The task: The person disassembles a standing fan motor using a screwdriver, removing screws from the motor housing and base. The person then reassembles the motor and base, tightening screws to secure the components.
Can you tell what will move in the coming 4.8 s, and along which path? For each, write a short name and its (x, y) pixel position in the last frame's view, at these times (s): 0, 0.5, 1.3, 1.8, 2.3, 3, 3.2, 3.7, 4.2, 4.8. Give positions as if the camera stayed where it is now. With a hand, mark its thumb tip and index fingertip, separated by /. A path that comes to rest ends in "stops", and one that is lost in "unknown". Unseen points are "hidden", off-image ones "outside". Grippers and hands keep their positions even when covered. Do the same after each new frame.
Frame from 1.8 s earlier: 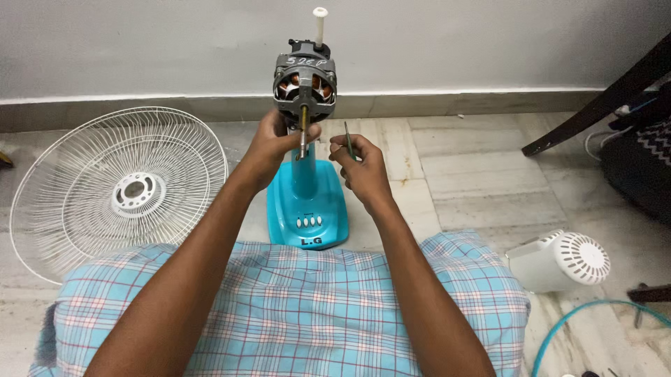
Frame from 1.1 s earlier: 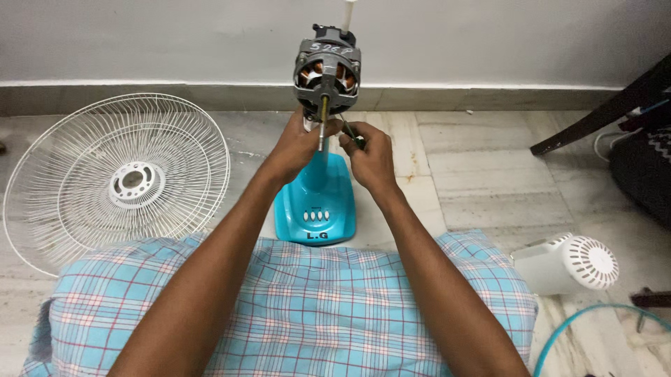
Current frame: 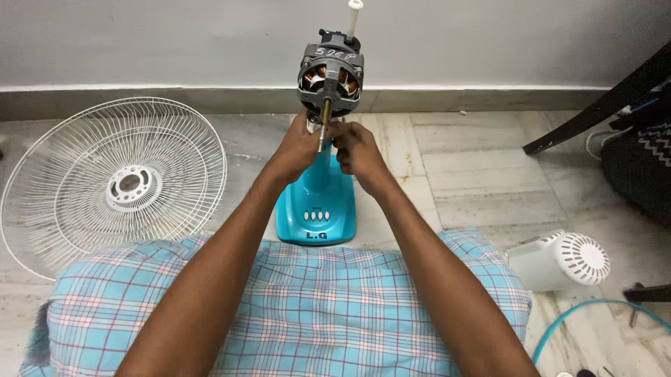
green-handled screwdriver: (350, 138) (354, 139) (344, 141) (356, 132) (360, 150) (356, 135) (356, 135) stops
right hand: (339, 128)/(337, 138) (340, 132)/(340, 137) (349, 118)/(339, 130) (341, 139)/(339, 137) (355, 133)/(343, 136) (338, 137)/(341, 128) (337, 139)/(341, 123) (339, 136)/(340, 126) (344, 135)/(342, 143) (346, 123)/(344, 146)

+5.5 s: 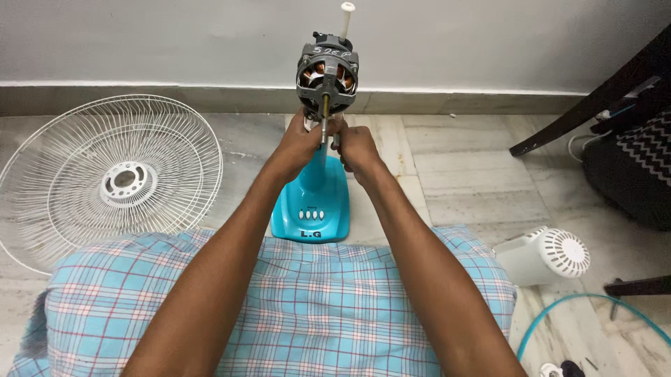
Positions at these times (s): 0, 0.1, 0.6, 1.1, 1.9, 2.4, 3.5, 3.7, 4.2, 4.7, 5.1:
green-handled screwdriver: (339, 140) (339, 140) (349, 145) (342, 144) (348, 148) (357, 141) outside outside outside (361, 43) (396, 88)
fan motor on turquoise stand: (327, 79) (328, 77) (327, 78) (325, 79) (327, 76) (327, 73) (333, 77) (333, 76) (332, 79) (334, 106) (350, 156)
white plastic oscillation knob: (346, 18) (346, 18) (346, 18) (346, 18) (346, 18) (346, 18) (349, 15) (348, 13) (353, 35) (360, 64) (367, 94)
left hand: (335, 121)/(328, 107) (333, 120)/(329, 108) (331, 121)/(326, 108) (332, 123)/(329, 112) (331, 118)/(327, 105) (355, 110)/(286, 37) (364, 73)/(349, 62) (362, 70)/(341, 54) (361, 77)/(345, 60) (368, 115)/(338, 55) (380, 178)/(349, 87)
right hand: (341, 118)/(337, 146) (340, 122)/(337, 142) (333, 130)/(333, 125) (335, 138)/(337, 130) (334, 132)/(332, 129) (344, 132)/(340, 127) (352, 11)/(365, 14) (351, 10)/(358, 14) (339, 12)/(359, 20) (337, 30)/(347, 44) (374, 72)/(366, 103)

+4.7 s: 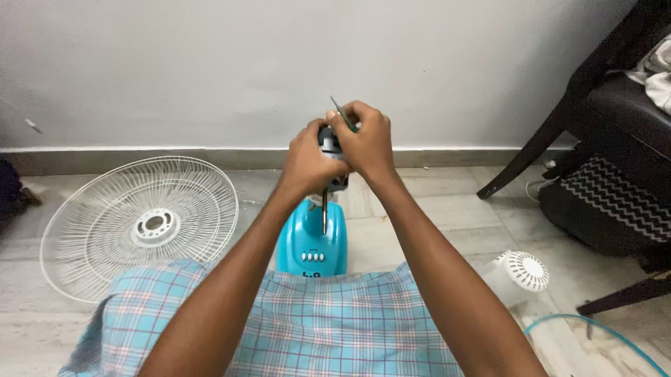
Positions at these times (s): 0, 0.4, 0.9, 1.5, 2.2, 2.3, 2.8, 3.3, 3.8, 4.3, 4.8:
green-handled screwdriver: (347, 119) (370, 145) (385, 160) (374, 168) (366, 162) (369, 155) (361, 156) (364, 162) (372, 164) stops
fan motor on turquoise stand: (330, 159) (343, 189) (361, 204) (354, 202) (348, 195) stops
white plastic oscillation knob: (347, 132) (352, 149) (375, 165) (366, 166) (360, 161) stops
left hand: (354, 164)/(332, 127) (364, 202)/(340, 146) (392, 219)/(356, 157) (381, 209)/(354, 163) (374, 200)/(346, 156) (376, 200)/(344, 159) (377, 205)/(345, 158) (373, 206)/(343, 158) stops
right hand: (331, 113)/(338, 121) (355, 136)/(352, 155) (363, 160)/(387, 186) (363, 172)/(368, 162) (362, 171)/(362, 156) (354, 169)/(371, 166) (351, 161)/(370, 164) (357, 167)/(358, 154) (362, 167)/(355, 148) stops

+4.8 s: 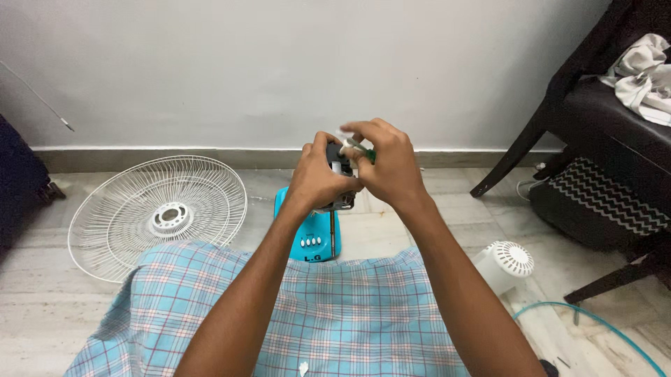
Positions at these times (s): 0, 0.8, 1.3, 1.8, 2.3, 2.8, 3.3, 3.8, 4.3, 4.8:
green-handled screwdriver: (361, 149) (357, 146) (360, 142) (356, 136) (355, 142) (351, 143) (358, 136) (355, 144) (360, 137) (357, 148)
right hand: (347, 150)/(344, 130) (343, 155)/(347, 126) (351, 147)/(344, 131) (339, 147)/(354, 139) (338, 149)/(346, 127) (348, 151)/(338, 131) (342, 141)/(359, 142) (333, 153)/(355, 131) (335, 140)/(359, 141) (339, 151)/(341, 140)

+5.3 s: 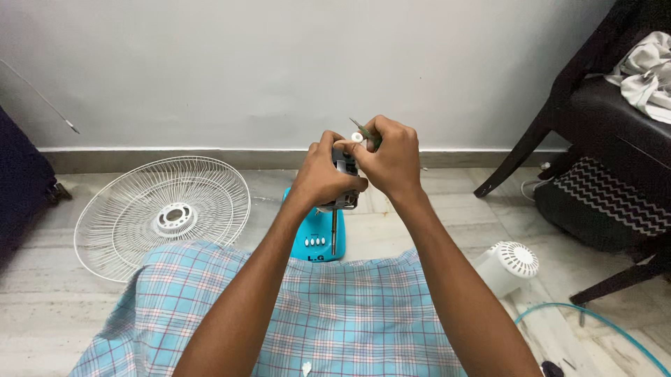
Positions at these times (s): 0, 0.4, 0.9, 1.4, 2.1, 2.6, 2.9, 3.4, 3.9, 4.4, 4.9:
green-handled screwdriver: (368, 133) (365, 138) (364, 140) (368, 137) (366, 138) (363, 140) (381, 118) (381, 138) (386, 152) (395, 156) (446, 181)
fan motor on turquoise stand: (340, 177) (339, 176) (340, 176) (341, 176) (341, 175) (340, 176) (339, 175) (328, 154) (324, 144) (318, 146) (326, 196)
white plastic oscillation knob: (356, 138) (356, 140) (356, 141) (357, 140) (357, 140) (355, 141) (371, 113) (362, 140) (365, 152) (375, 156) (421, 176)
left hand: (361, 187)/(342, 145) (361, 188)/(342, 144) (361, 187)/(341, 144) (362, 187)/(343, 143) (361, 187)/(343, 145) (362, 188)/(344, 145) (361, 185)/(342, 146) (351, 150)/(326, 126) (348, 133)/(323, 115) (345, 132)/(320, 126) (428, 171)/(424, 172)
right hand: (343, 142)/(364, 141) (348, 145)/(349, 135) (350, 150)/(349, 125) (342, 153)/(360, 124) (353, 141)/(352, 135) (353, 143)/(352, 137) (356, 113)/(376, 122) (367, 132)/(364, 142) (371, 148)/(367, 151) (379, 154)/(377, 157) (434, 177)/(427, 178)

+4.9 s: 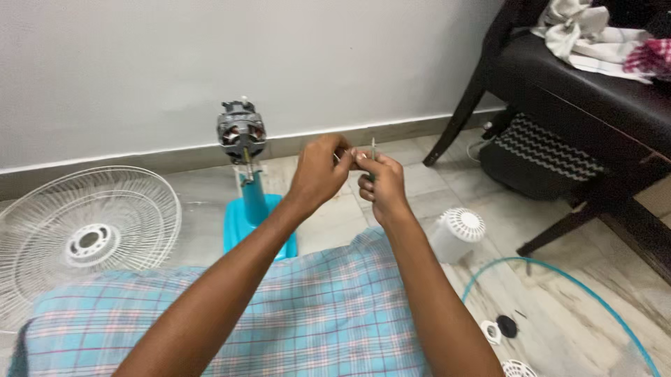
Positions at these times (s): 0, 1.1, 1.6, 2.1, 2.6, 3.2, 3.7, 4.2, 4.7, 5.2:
green-handled screwdriver: (373, 157) (516, 338) (514, 344) (519, 312) (411, 233) (272, 175) (258, 143) (256, 130) (258, 133) (268, 135)
fan motor on turquoise stand: (242, 133) (242, 133) (242, 133) (242, 133) (242, 133) (242, 133) (215, 119) (207, 111) (211, 109) (219, 115)
white plastic oscillation knob: (348, 155) (487, 339) (487, 346) (485, 347) (485, 347) (485, 347) hidden hidden hidden hidden
left hand: (352, 150)/(349, 150) (480, 332)/(476, 339) (482, 331)/(476, 338) (494, 299)/(493, 307) (392, 219)/(393, 218) (239, 191)/(231, 182) (238, 165)/(203, 128) (248, 147)/(188, 106) (242, 149)/(216, 112) (235, 158)/(226, 131)
right hand: (360, 155)/(355, 156) (499, 339)/(503, 338) (497, 344)/(503, 346) (505, 304)/(499, 312) (405, 223)/(394, 221) (264, 174)/(257, 178) (251, 144)/(245, 146) (245, 124)/(248, 142) (241, 135)/(248, 145) (257, 136)/(257, 144)

